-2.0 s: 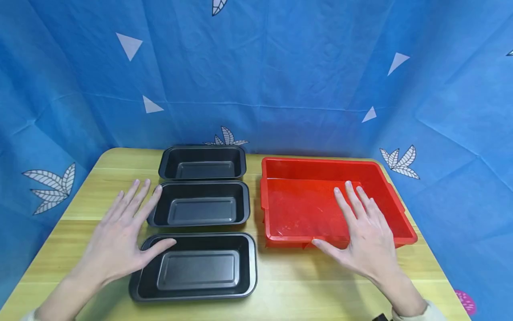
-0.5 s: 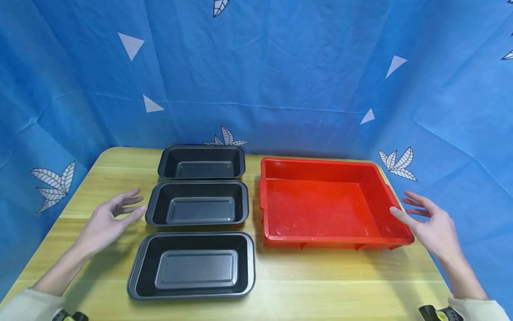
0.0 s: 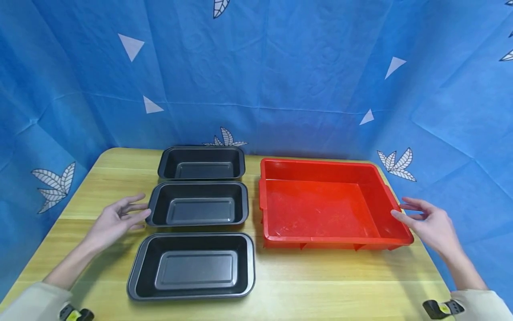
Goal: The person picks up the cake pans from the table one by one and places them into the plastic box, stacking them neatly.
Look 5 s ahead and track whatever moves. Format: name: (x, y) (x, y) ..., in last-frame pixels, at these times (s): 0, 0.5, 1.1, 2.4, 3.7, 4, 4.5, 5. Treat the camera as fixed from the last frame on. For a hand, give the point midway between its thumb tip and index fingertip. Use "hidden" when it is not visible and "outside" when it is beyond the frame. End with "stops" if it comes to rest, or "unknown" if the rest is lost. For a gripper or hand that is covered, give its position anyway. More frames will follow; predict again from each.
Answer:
dark gray rectangular cake pan: (198, 204) (198, 204) (198, 205) (197, 206) (193, 196) (195, 188) (213, 177) (234, 174)
left hand: (152, 202) (157, 203) (158, 199) (160, 198) (150, 188) (150, 181) (167, 172) (188, 167)

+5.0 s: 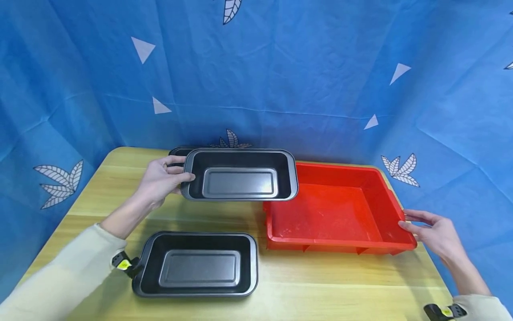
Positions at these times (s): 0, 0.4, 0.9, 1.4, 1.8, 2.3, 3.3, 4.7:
dark gray rectangular cake pan: (240, 175) (256, 175) (281, 178) (301, 181) (316, 185) (328, 193) (341, 201) (340, 209)
left hand: (195, 167) (212, 165) (236, 169) (256, 171) (271, 174) (285, 182) (302, 189) (302, 196)

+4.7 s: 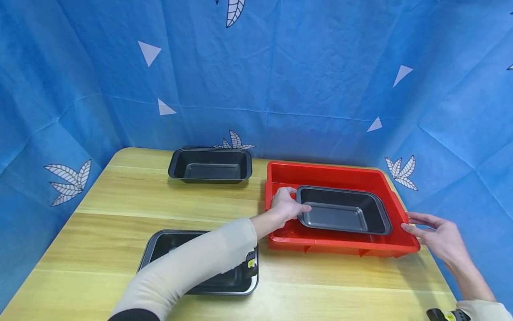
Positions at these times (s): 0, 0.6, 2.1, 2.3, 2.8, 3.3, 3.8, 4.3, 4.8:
left hand: (304, 198) (287, 188) (204, 203) (193, 207) (177, 222) (179, 232) stops

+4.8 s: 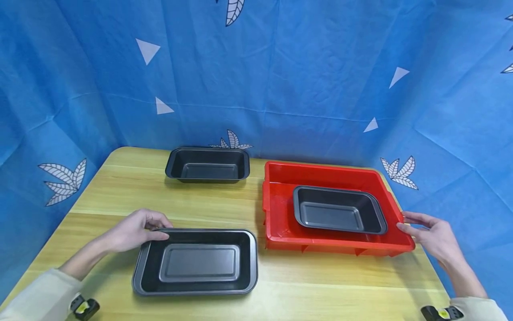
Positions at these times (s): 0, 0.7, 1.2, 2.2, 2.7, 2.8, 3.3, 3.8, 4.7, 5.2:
dark gray rectangular cake pan: (197, 261) (200, 247) (204, 238) (228, 225) (245, 217) (250, 215) (274, 210) (302, 210) (326, 204) (336, 205)
left hand: (176, 233) (175, 219) (177, 210) (199, 195) (217, 186) (221, 185) (245, 180) (270, 180) (294, 175) (305, 178)

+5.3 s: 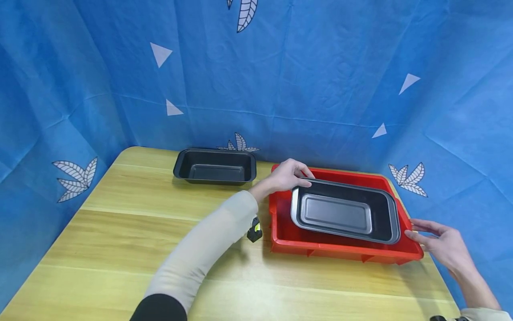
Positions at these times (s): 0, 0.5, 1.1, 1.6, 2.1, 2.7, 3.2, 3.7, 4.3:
left hand: (313, 182) (317, 185) (318, 188) (312, 189) (310, 189) (295, 173) (267, 159) (235, 151) (198, 148)

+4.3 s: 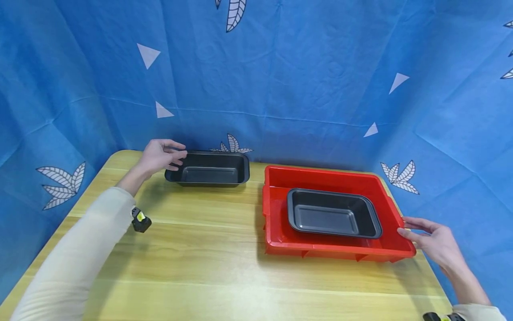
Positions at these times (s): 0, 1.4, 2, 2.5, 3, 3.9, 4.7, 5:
left hand: (190, 150) (172, 162) (177, 161) (178, 161) (177, 164) (174, 170) stops

